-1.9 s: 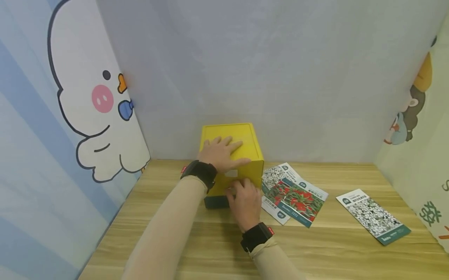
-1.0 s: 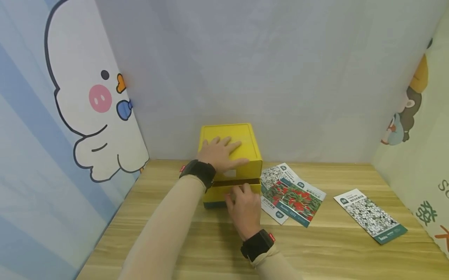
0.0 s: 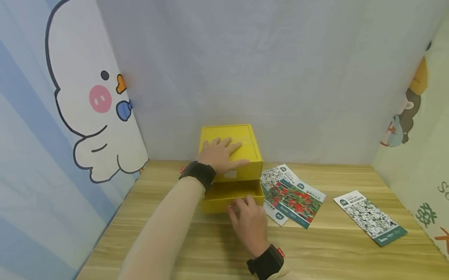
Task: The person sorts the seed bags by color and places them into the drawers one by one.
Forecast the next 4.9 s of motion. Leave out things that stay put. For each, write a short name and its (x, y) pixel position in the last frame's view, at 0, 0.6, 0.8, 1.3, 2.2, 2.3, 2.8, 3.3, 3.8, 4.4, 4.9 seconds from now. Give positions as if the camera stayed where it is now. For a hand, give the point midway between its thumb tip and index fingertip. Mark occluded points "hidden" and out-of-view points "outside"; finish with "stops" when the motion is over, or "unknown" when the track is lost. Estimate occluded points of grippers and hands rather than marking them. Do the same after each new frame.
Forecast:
yellow drawer with white handle: (232, 194) (231, 198) (232, 199) (233, 203) (234, 209) stops
left hand: (241, 151) (231, 151) stops
right hand: (226, 204) (227, 208) (229, 209) (230, 218) (231, 227) (232, 229) (230, 233) (231, 232) (253, 223) (302, 194) (280, 205)

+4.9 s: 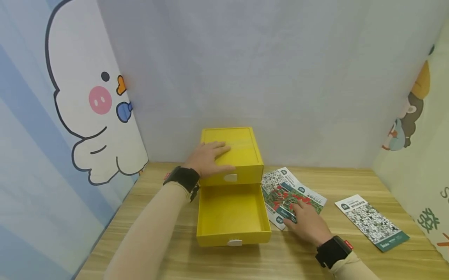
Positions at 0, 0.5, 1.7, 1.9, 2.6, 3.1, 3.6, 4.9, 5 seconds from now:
red flower seed packet: (301, 201) (302, 200) (302, 205) (303, 206) (305, 210) (306, 212) stops
right hand: (281, 209) (275, 210) (281, 218) (281, 220) (288, 222) (306, 213) (302, 216) (306, 213) (311, 213)

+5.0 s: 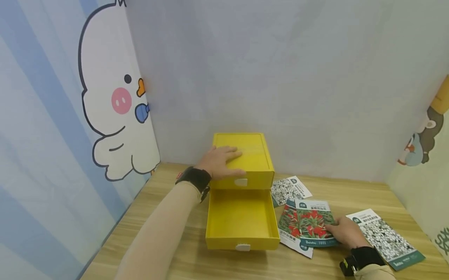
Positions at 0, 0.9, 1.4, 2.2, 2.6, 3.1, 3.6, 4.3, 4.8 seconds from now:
red flower seed packet: (316, 223) (321, 209) (320, 202) (311, 208) (303, 216) (290, 222) (278, 225) (266, 224) (258, 220)
right hand: (321, 224) (329, 209) (329, 199) (323, 198) (313, 204) (301, 206) (289, 208) (277, 206) (268, 203)

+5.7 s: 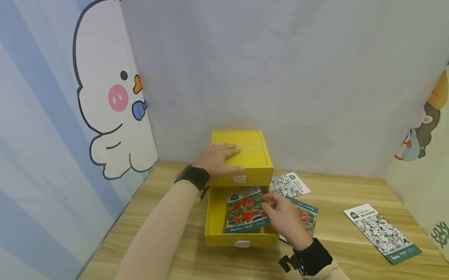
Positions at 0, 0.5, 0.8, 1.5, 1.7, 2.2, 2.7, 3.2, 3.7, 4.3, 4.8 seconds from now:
red flower seed packet: (246, 211) (242, 210) (236, 211) (230, 212) stops
red flower seed packet: (304, 217) (304, 217) (304, 217) (304, 217) (304, 217) (304, 217) (304, 217) (304, 217) (304, 217) (290, 199) (288, 195)
right hand: (256, 197) (249, 202) (244, 206) (240, 211) (244, 209) (274, 200) (305, 208) (313, 216) (312, 220) (306, 217) (303, 217)

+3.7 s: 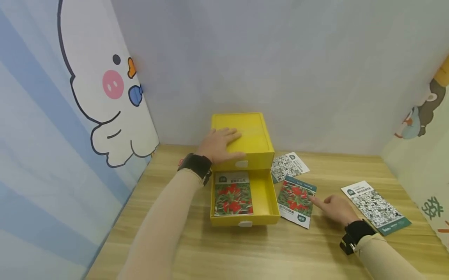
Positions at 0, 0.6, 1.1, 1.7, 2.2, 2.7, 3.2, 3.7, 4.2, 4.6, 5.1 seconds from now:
right hand: (310, 200) (305, 198) (302, 198) (300, 199) (300, 200) (301, 200) (302, 198) (304, 204) (304, 204) (304, 204) (309, 203)

